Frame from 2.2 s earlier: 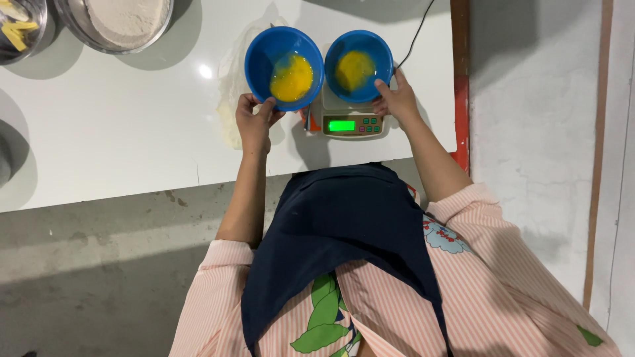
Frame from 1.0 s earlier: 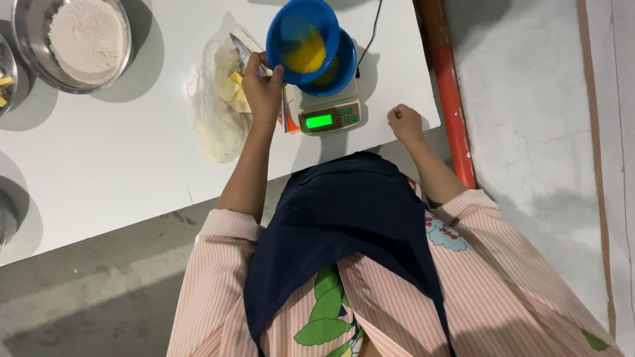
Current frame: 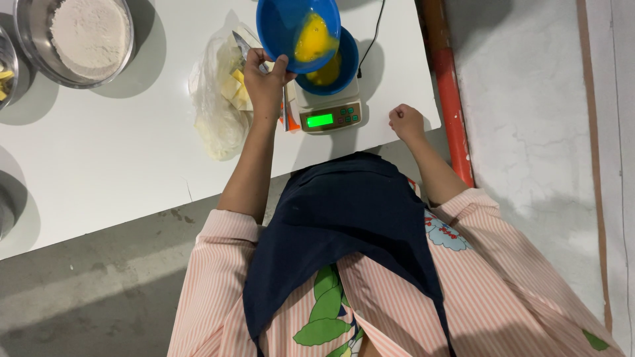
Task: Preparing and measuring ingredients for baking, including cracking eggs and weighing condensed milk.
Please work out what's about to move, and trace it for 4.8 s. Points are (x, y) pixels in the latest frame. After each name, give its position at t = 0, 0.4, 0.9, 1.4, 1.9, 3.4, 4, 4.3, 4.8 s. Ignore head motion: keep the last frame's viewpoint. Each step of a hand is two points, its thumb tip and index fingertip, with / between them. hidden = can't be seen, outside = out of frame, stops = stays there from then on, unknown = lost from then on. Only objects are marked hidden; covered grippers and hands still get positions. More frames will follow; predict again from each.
blue plastic bowl with egg: (299, 30) (295, 26) (295, 26) (296, 28) (299, 26) (289, 30) (266, 28) (245, 37) (196, 131)
left hand: (283, 55)/(274, 58) (279, 50)/(270, 54) (278, 50)/(269, 55) (278, 53)/(266, 55) (280, 54)/(269, 51) (276, 59)/(269, 62) (260, 61)/(254, 65) (245, 75)/(240, 81) (213, 155)/(212, 161)
right hand: (392, 111)/(391, 117) (392, 112)/(391, 117) (392, 111)/(391, 117) (390, 101)/(389, 106) (384, 81)/(380, 84) (366, 54)/(333, 33) (348, 62)/(336, 58) (340, 58)/(340, 57) (345, 54)/(349, 24)

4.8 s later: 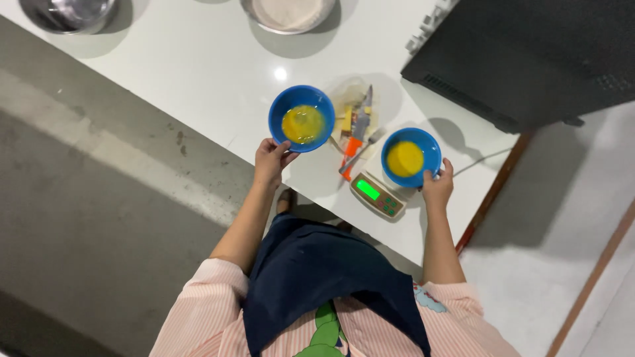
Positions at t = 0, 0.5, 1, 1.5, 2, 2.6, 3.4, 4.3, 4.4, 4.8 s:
blue plastic bowl with egg: (302, 119) (235, 100) (226, 90) (253, 91) stops
blue plastic bowl with egg: (411, 157) (397, 137) (292, 59) (229, 13) (208, 14) (197, 15) stops
left hand: (288, 141)/(281, 143) (226, 120)/(219, 122) (212, 103)/(207, 104) (227, 103)/(229, 98) (149, 67)/(154, 68) (97, 46)/(109, 52) (64, 19)/(86, 31) (117, 32)/(133, 41) (124, 35)/(137, 43) (78, 23)/(100, 33)
right hand: (426, 170)/(445, 157) (407, 158)/(426, 142) (304, 77)/(322, 58) (243, 21)/outside (219, 23)/(233, 4) (197, 27)/(217, 22) (213, 39)/(224, 39) (204, 37)/(208, 21) (210, 39)/(215, 28) (170, 35)/(175, 25)

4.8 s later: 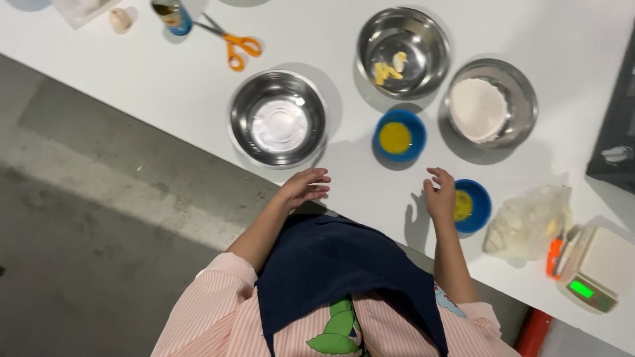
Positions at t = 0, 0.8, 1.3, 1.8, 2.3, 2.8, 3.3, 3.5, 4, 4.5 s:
metal spoon: hidden hidden hidden hidden outside outside outside outside (173, 82) (233, 115)
left hand: (322, 172)/(326, 172) (168, 185)/(170, 177) (120, 110)/(122, 107) outside outside outside outside outside (167, 85)/(184, 84) (198, 83)/(208, 83)
right hand: (425, 180)/(427, 169) (235, 143)/(229, 128) (224, 79)/(219, 68) (194, 48)/(197, 45) (190, 52)/(207, 32) (194, 48)/(203, 43) (199, 43)/(208, 39) (174, 1)/(194, 2) (229, 76)/(221, 75) (270, 128)/(259, 123)

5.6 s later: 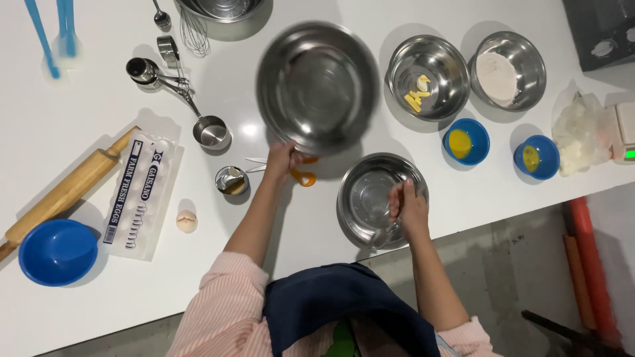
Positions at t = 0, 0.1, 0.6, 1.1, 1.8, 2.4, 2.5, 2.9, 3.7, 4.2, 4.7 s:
metal spoon: (391, 227) (394, 228) (408, 233) (422, 238) (528, 303) outside outside (627, 289) outside outside hidden
large steel mixing bowl: (317, 89) (341, 116) (354, 155) (387, 162) (552, 232) outside outside outside outside outside outside
open condensed milk can: (232, 181) (232, 181) (232, 181) (233, 181) (296, 181) (560, 232) (579, 229) outside outside outside outside
left hand: (293, 140)/(296, 143) (299, 154)/(302, 153) (270, 213)/(267, 206) (249, 192)/(218, 172) (320, 193)/(287, 169) (575, 255)/(566, 216) (595, 253)/(585, 215) outside outside outside outside
right hand: (411, 178)/(395, 195) (411, 170)/(394, 180) (397, 181)/(399, 184) (428, 197)/(428, 200) (544, 267)/(544, 266) (634, 346)/(629, 345) (634, 345)/(630, 345) outside outside outside outside

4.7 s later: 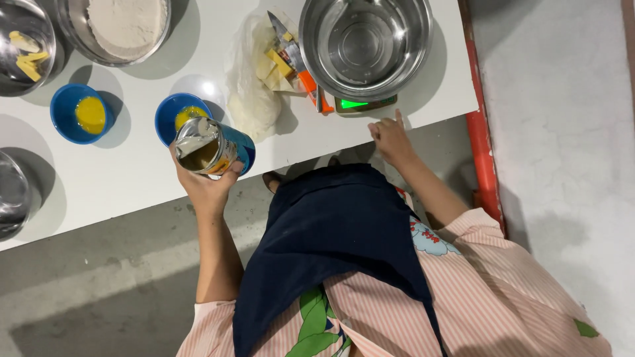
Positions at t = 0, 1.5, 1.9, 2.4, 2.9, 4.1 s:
metal spoon: hidden (431, 141) (354, 123) (361, 118) (367, 116) (405, 116)
open condensed milk can: (213, 148) (243, 134) (234, 139) (222, 142) (226, 138) (247, 138)
left hand: (240, 162)/(191, 131) (269, 151)/(223, 117) (260, 154)/(213, 122) (248, 156)/(203, 127) (253, 154)/(207, 125) (271, 154)/(223, 123)
right hand: (371, 125)/(378, 133) (390, 93)/(402, 123) (353, 123)/(365, 131) (359, 123)/(368, 125) (365, 121)/(372, 122) (414, 84)/(410, 108)

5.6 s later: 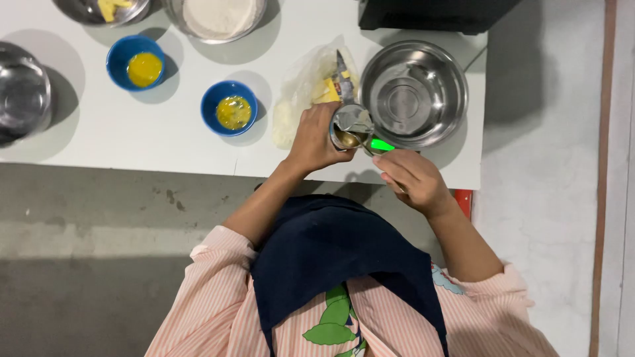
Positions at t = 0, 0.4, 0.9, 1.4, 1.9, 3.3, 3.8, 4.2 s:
metal spoon: (369, 149) (392, 145) (406, 131) (405, 127) (428, 126) (437, 115) (438, 118) (446, 116)
open condensed milk can: (347, 126) (369, 122) (376, 108) (379, 104) (392, 92) (400, 86) stops
left hand: (351, 149)/(341, 105) (369, 142)/(369, 96) (377, 130)/(376, 85) (376, 129)/(385, 85) (388, 114)/(407, 76) (402, 114)/(417, 64) (399, 114)/(419, 69) (404, 115)/(421, 67)
right hand: (383, 168)/(378, 158) (403, 152)/(397, 147) (425, 128)/(407, 128) (430, 129)/(415, 128) (457, 129)/(439, 127) (466, 122)/(445, 113) (463, 121)/(447, 118) (475, 120)/(458, 118)

